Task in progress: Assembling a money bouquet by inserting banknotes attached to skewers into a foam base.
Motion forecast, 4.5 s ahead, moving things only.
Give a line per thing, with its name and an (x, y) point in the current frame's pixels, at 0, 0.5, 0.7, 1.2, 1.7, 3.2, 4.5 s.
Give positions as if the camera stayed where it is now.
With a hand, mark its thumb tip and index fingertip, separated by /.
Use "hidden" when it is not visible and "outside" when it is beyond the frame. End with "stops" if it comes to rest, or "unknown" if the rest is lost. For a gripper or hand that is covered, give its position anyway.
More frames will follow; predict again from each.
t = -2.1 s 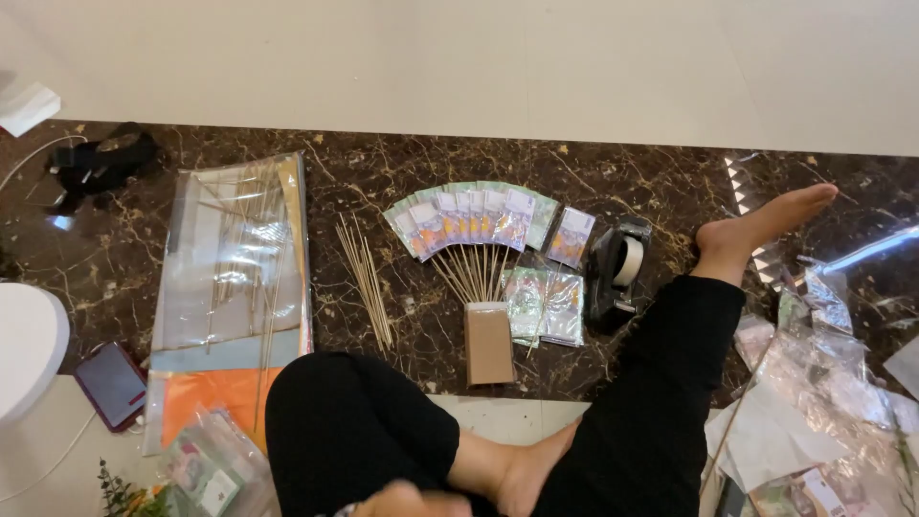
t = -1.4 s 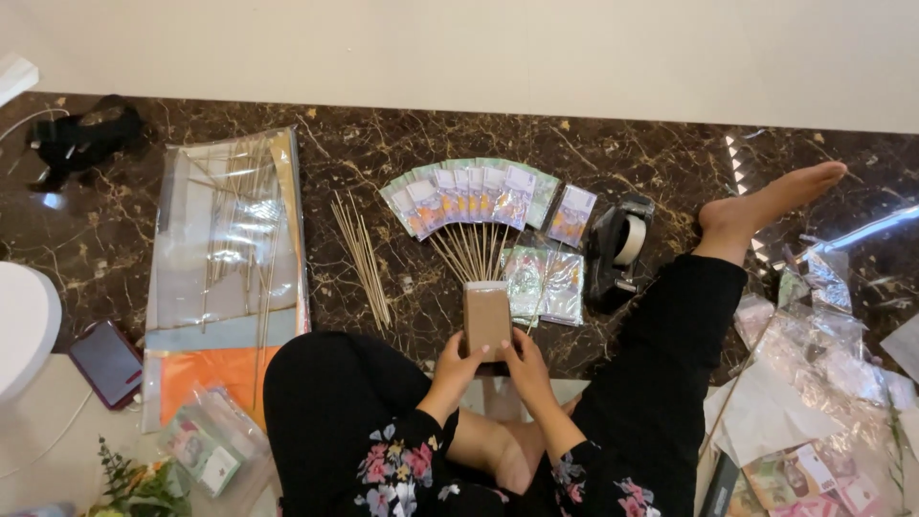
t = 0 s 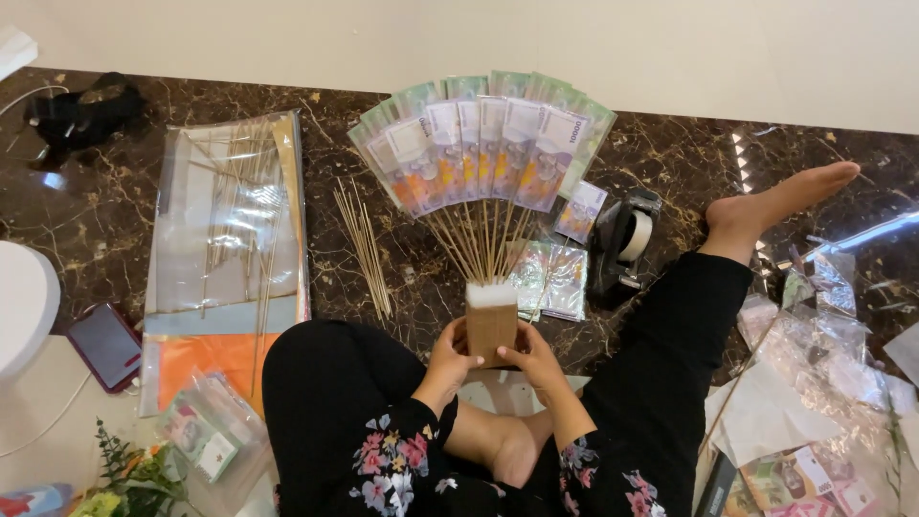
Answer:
purple 10000 banknote on a skewer: (435, 158) (462, 156) (466, 155) (465, 159) (430, 175) (437, 201) (426, 174)
left hand: (488, 359)/(467, 316) (486, 364)/(469, 318) (487, 365)/(469, 319) (491, 361)/(467, 316) (460, 261)/(456, 248) (469, 269)/(464, 260) (468, 268)/(465, 260)

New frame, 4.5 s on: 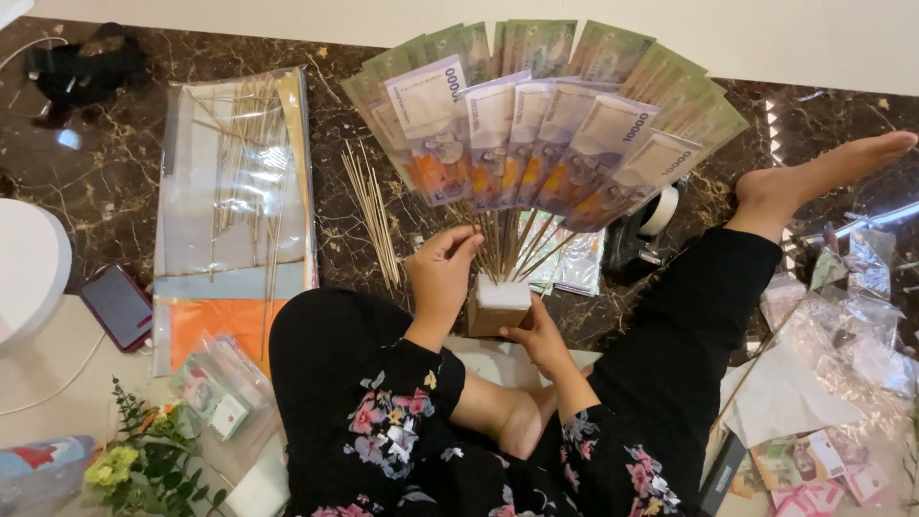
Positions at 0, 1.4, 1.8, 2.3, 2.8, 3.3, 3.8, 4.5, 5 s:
purple 10000 banknote on a skewer: (437, 134) (382, 97) (392, 93) (420, 90) (430, 101) (438, 116) (442, 128) (455, 135) (460, 135)
left hand: (478, 236)/(476, 228) (455, 209)/(449, 201) (456, 210)/(450, 201) (463, 215)/(459, 202) (467, 224)/(466, 210) (470, 231)/(469, 218) (479, 235)/(476, 224) (485, 242)/(482, 232) (488, 242)/(486, 233)

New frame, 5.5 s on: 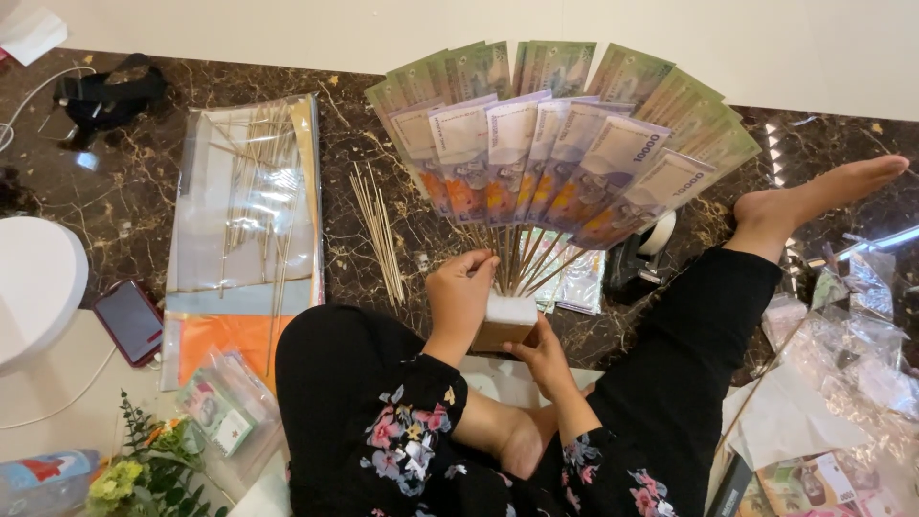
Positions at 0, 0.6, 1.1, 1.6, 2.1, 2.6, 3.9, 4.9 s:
brown-sided foam block with banknote fan: (507, 320) (500, 318) (499, 323) (494, 322) (504, 323) (504, 322) (500, 339) (503, 345)
purple 10000 banknote on a skewer: (465, 159) (468, 136) (461, 135) (440, 139) (458, 134) (446, 139) (439, 180) (444, 184)
left hand: (493, 263)/(491, 254) (482, 253)/(472, 245) (508, 262)/(462, 237) (498, 255)/(492, 241) (501, 258)/(487, 254) (499, 252)/(490, 255) (507, 313)/(497, 293) (510, 312)/(501, 298)
right hand: (503, 350)/(523, 306) (497, 348)/(515, 302) (493, 351)/(508, 302) (491, 353)/(505, 303) (490, 350)/(507, 302) (491, 351)/(508, 303) (532, 315)/(543, 296) (521, 302)/(526, 298)

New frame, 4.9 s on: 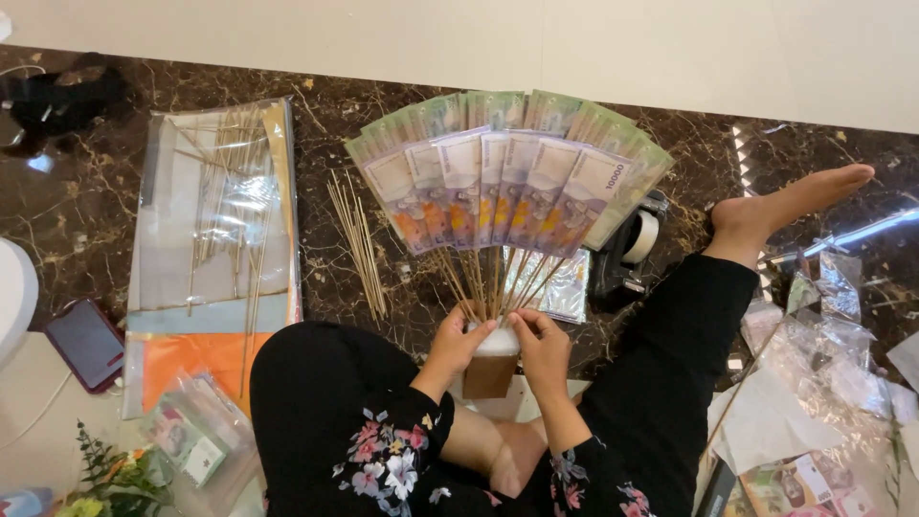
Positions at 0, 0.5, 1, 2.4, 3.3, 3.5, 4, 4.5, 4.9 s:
left hand: (497, 324)/(488, 310) (493, 319)/(489, 311) (488, 317)/(485, 308) (478, 311)/(476, 301) (476, 308)/(450, 294) (476, 308)/(464, 300) (480, 302)/(469, 306) (479, 302)/(470, 307) (483, 309)/(445, 298)
right hand: (508, 314)/(514, 310) (509, 316)/(515, 312) (513, 316)/(519, 309) (522, 318)/(525, 315) (479, 371)/(490, 318) (477, 370)/(489, 317) (477, 374)/(488, 320) (477, 375)/(488, 321) (482, 370)/(496, 317)

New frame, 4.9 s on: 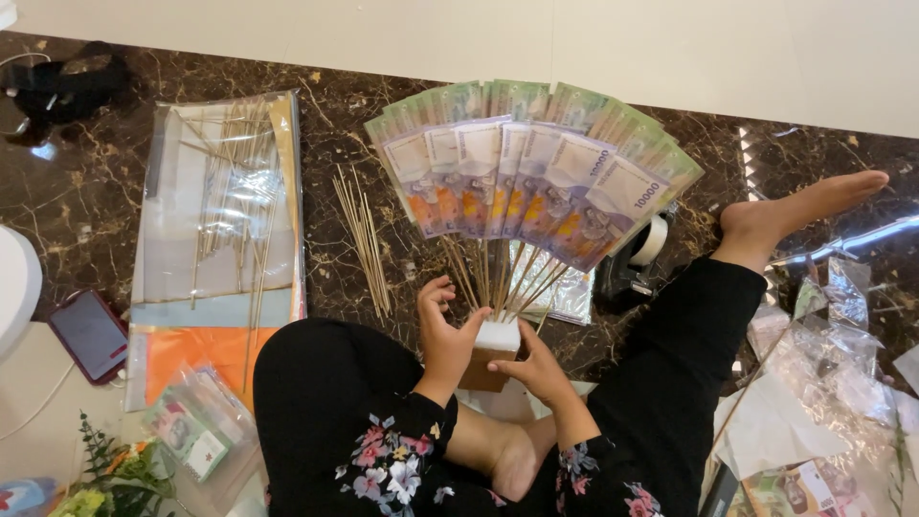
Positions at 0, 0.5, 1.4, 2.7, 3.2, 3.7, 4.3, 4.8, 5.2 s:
purple 10000 banknote on a skewer: (444, 180) (436, 182) (415, 171) (443, 175) (434, 179) (418, 180) (411, 184) (416, 180) (449, 159)
left hand: (490, 309)/(451, 297) (462, 260)/(440, 240) (475, 220)/(466, 223) (453, 261)/(441, 226) (486, 271)/(479, 235) (507, 275)/(502, 239) (527, 282)/(527, 244) (528, 300)/(522, 259) (511, 357)/(476, 294)

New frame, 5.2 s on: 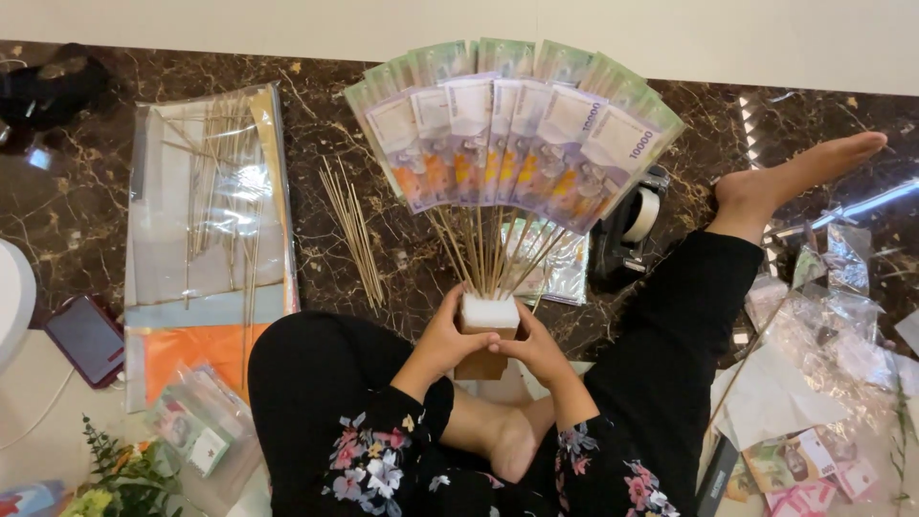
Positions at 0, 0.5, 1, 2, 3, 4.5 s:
purple 10000 banknote on a skewer: (432, 146) (411, 152) (412, 163) (413, 171) stops
purple 10000 banknote on a skewer: hidden hidden hidden (754, 155) (743, 200) (749, 154)
left hand: (505, 345)/(468, 283) (497, 340)/(470, 291) (499, 339)/(472, 293) (507, 346)/(482, 296) stops
right hand: (483, 350)/(497, 292) (532, 303)/(539, 296) (535, 296)/(544, 286) (530, 291)/(542, 290) (520, 299)/(532, 300) (544, 284)/(544, 284)

